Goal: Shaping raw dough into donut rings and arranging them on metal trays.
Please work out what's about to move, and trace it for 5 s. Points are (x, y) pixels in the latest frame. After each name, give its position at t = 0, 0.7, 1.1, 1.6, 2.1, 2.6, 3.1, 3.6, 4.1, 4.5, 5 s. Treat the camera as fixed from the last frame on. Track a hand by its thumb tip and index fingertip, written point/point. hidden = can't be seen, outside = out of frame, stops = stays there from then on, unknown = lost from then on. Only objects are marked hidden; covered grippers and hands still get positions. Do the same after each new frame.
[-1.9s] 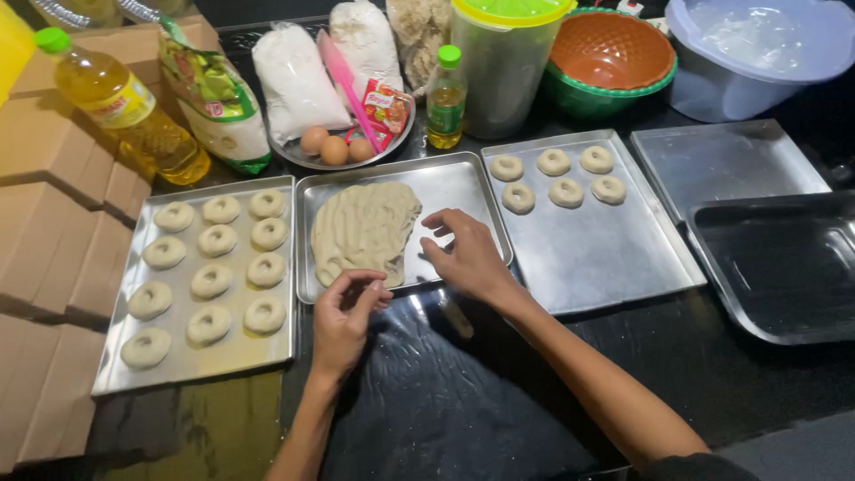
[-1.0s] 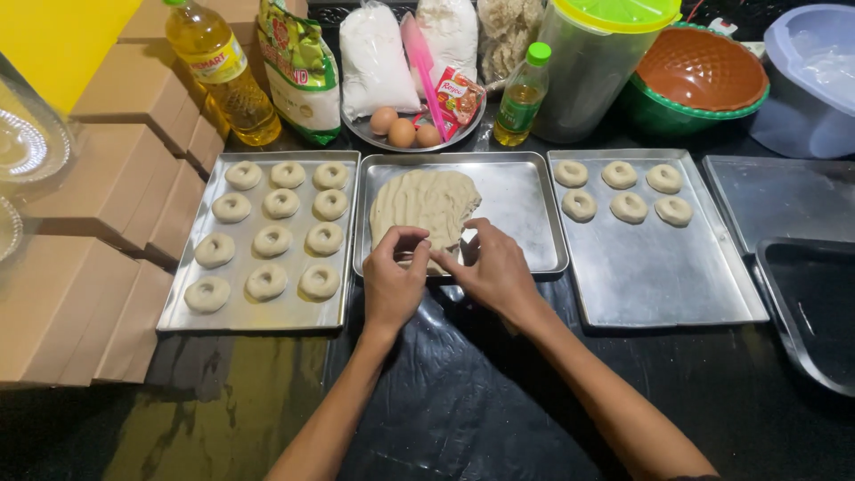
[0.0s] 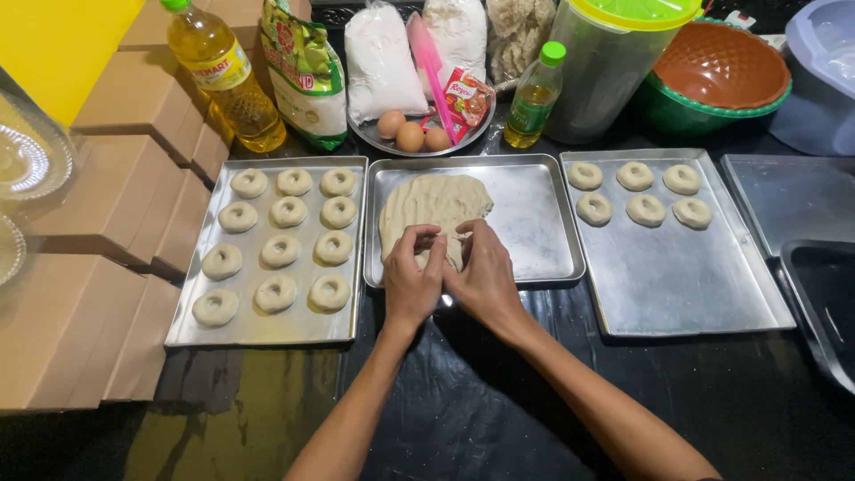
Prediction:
small piece of raw dough: hidden hidden hidden (450, 248) (452, 248) (450, 251) (455, 250) (467, 246) (460, 231) (459, 239) (480, 227)
left hand: (442, 237)/(436, 231) (441, 239)/(435, 232) (441, 239)/(434, 233) (432, 255)/(431, 221) (445, 278)/(431, 214) (438, 274)/(431, 215) (439, 270)/(437, 214) (441, 265)/(449, 231) (432, 265)/(446, 235) (423, 267)/(443, 239) (449, 249)/(446, 234)
right hand: (439, 255)/(462, 231) (443, 266)/(472, 274) (444, 262)/(467, 271) (445, 245)/(454, 251) (446, 248)/(459, 249) (437, 282)/(434, 227) (445, 263)/(440, 242) (455, 253)/(446, 238) (447, 257)/(435, 211) (449, 241)/(443, 228) (448, 232)/(458, 235)

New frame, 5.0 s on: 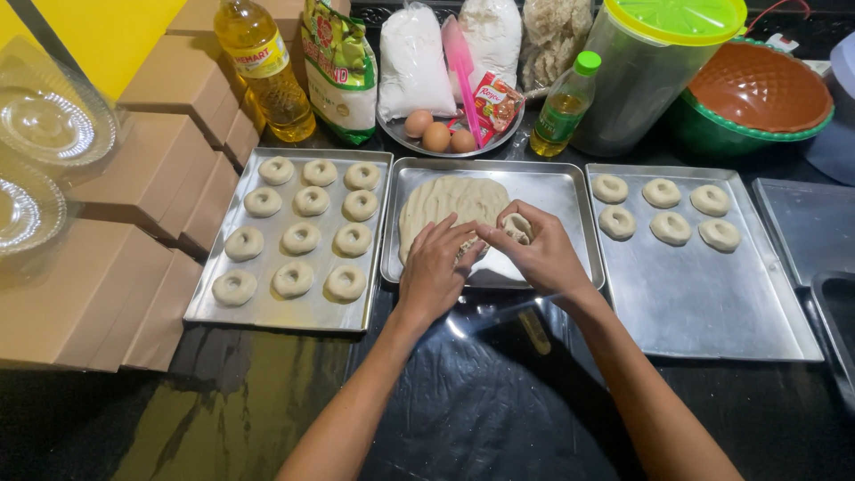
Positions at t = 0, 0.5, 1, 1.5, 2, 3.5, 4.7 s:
small piece of raw dough: (516, 228) (513, 227) (521, 236) (494, 254) (493, 251) (487, 256) (506, 242)
left hand: (481, 249)/(478, 234) (472, 256)/(480, 233) (484, 253)/(479, 238) (465, 266)/(477, 235) (469, 265)/(477, 236) (462, 267)/(460, 221) (466, 255)/(476, 229)
right hand: (484, 231)/(493, 235) (497, 216)/(488, 233) (499, 225)/(488, 218) (472, 261)/(476, 241) (477, 260)/(476, 243) (466, 259)/(473, 247) (473, 253)/(484, 250)

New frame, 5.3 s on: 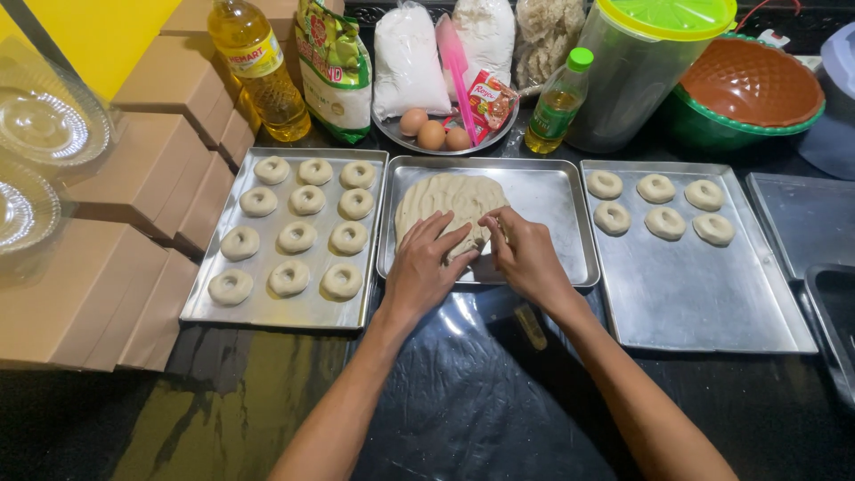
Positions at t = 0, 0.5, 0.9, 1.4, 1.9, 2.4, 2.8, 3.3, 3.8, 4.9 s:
small piece of raw dough: (502, 235) (487, 249) (492, 244) (498, 235) (521, 257) (521, 297) (528, 295) (519, 294) (508, 298) (485, 301)
left hand: (473, 255)/(468, 227) (467, 265)/(465, 223) (466, 262)/(473, 233) (462, 259)/(471, 234) (469, 261)/(474, 229) (472, 256)/(464, 224) (506, 273)/(500, 244) (500, 264)/(496, 239) (494, 262)/(505, 246) (459, 250)/(519, 250)
right hand: (487, 225)/(483, 223) (465, 249)/(474, 243) (473, 246)/(478, 238) (469, 247)/(466, 226) (501, 237)/(482, 234) (512, 280)/(485, 264) (515, 283)/(497, 266) (501, 291)/(487, 272) (514, 291)/(493, 303) (489, 309)/(482, 255)

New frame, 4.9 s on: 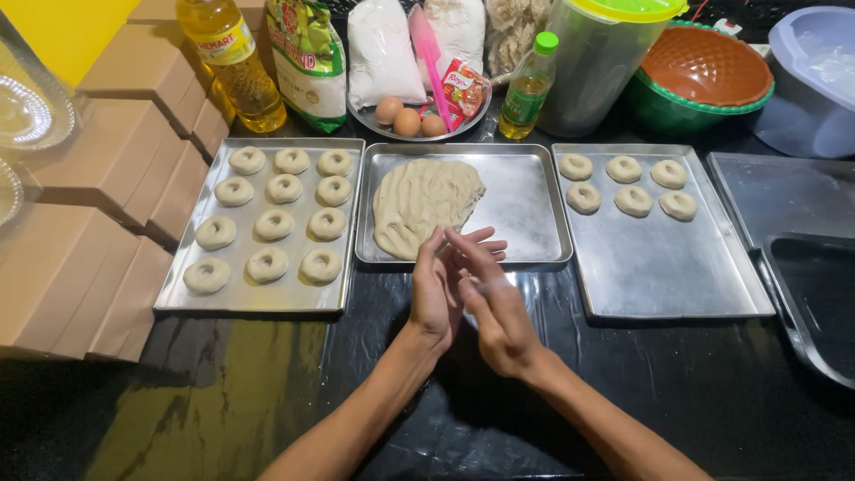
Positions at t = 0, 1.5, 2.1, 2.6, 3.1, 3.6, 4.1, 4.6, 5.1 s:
small piece of raw dough: (461, 278) (468, 270) (472, 271) (469, 270) (449, 269) (467, 254) (474, 260) (469, 263) (460, 258)
left hand: (434, 230)/(492, 230) (485, 251)/(498, 238) (487, 256)/(496, 226) (476, 245)/(486, 225) (448, 233)/(464, 218) (457, 229)/(482, 249) (471, 245)/(485, 243) stops
right hand: (464, 283)/(456, 232) (499, 250)/(495, 224) (500, 249)/(498, 226) (472, 277)/(473, 235) (464, 293)/(455, 261) (486, 264)/(483, 249) (487, 276)/(489, 229) (475, 284)/(479, 224) (472, 290)/(481, 217)

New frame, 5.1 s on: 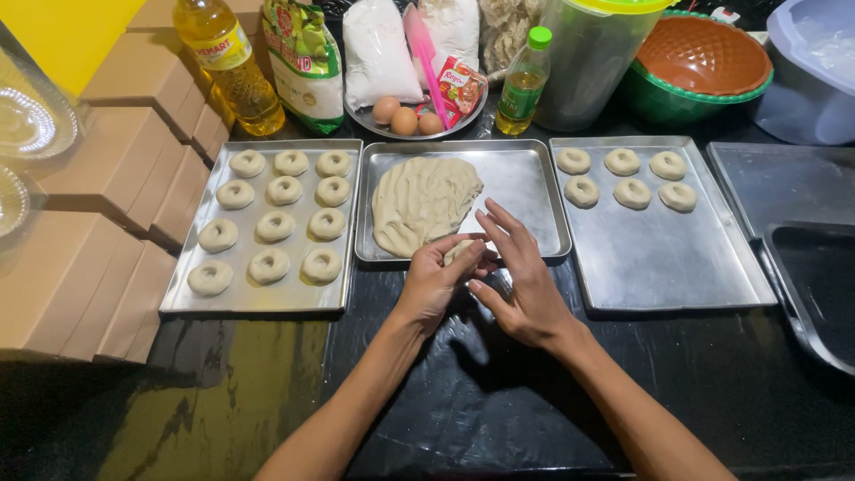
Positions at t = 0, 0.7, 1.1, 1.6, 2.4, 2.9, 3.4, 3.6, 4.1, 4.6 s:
small piece of raw dough: (461, 255) (455, 265) (457, 266) (463, 274) (436, 275) (433, 245) (444, 243) (445, 243) (467, 264) (474, 277)
left hand: (478, 245)/(489, 238) (453, 230)/(477, 253) (465, 238)/(481, 228) (476, 256)/(474, 226) (435, 227)/(461, 256) (463, 242)/(456, 229) (470, 251)/(457, 218) (473, 252)/(459, 216) (485, 275)/(473, 231) (454, 228)/(467, 236)
right hand: (473, 287)/(481, 213) (474, 282)/(479, 215) (480, 272)/(481, 217) (484, 266)/(487, 217) (510, 246)/(499, 221) (483, 300)/(473, 291) (482, 316)/(479, 295) (482, 316)/(481, 297) (503, 271)/(498, 252) (473, 293)/(468, 266)

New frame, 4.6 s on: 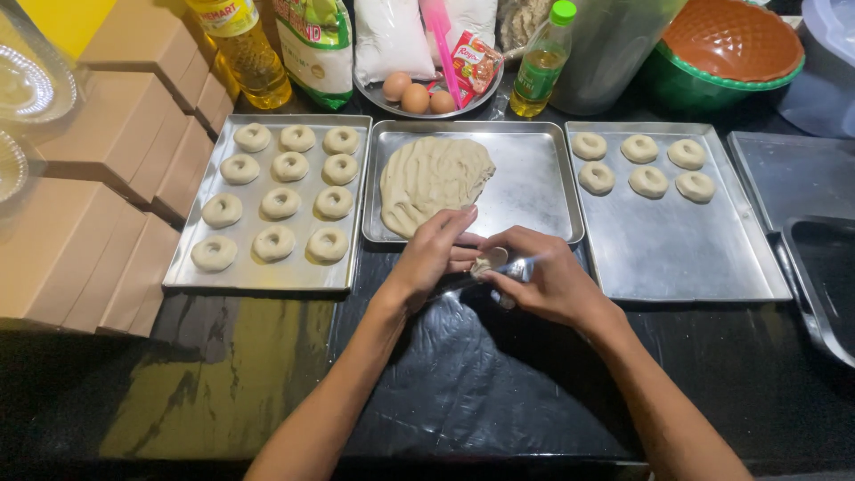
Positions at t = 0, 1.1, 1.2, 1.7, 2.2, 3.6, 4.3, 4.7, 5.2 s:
small piece of raw dough: (488, 262) (480, 271) (471, 273) (481, 258) (461, 274) (564, 239) (550, 249) hidden hidden
small shiny stick-shaped tool: (504, 297) (504, 297) (504, 297) (504, 297) hidden (522, 294) (524, 288) (524, 288) hidden
left hand: (468, 210)/(479, 219) (438, 196)/(455, 213) (439, 196)/(456, 213) (442, 196)/(459, 212) (446, 201)/(461, 218) (522, 269)/(515, 299) (468, 230)/(477, 256) (434, 198)/(479, 208) (488, 227)/(537, 237)
right hand: (485, 278)/(481, 250) (484, 281)/(472, 265) (481, 283)/(467, 268) (482, 260)/(480, 247) (465, 280)/(451, 263) (575, 191)/(552, 242) (550, 199)/(545, 242) (452, 276)/(440, 237) (496, 232)/(504, 186)

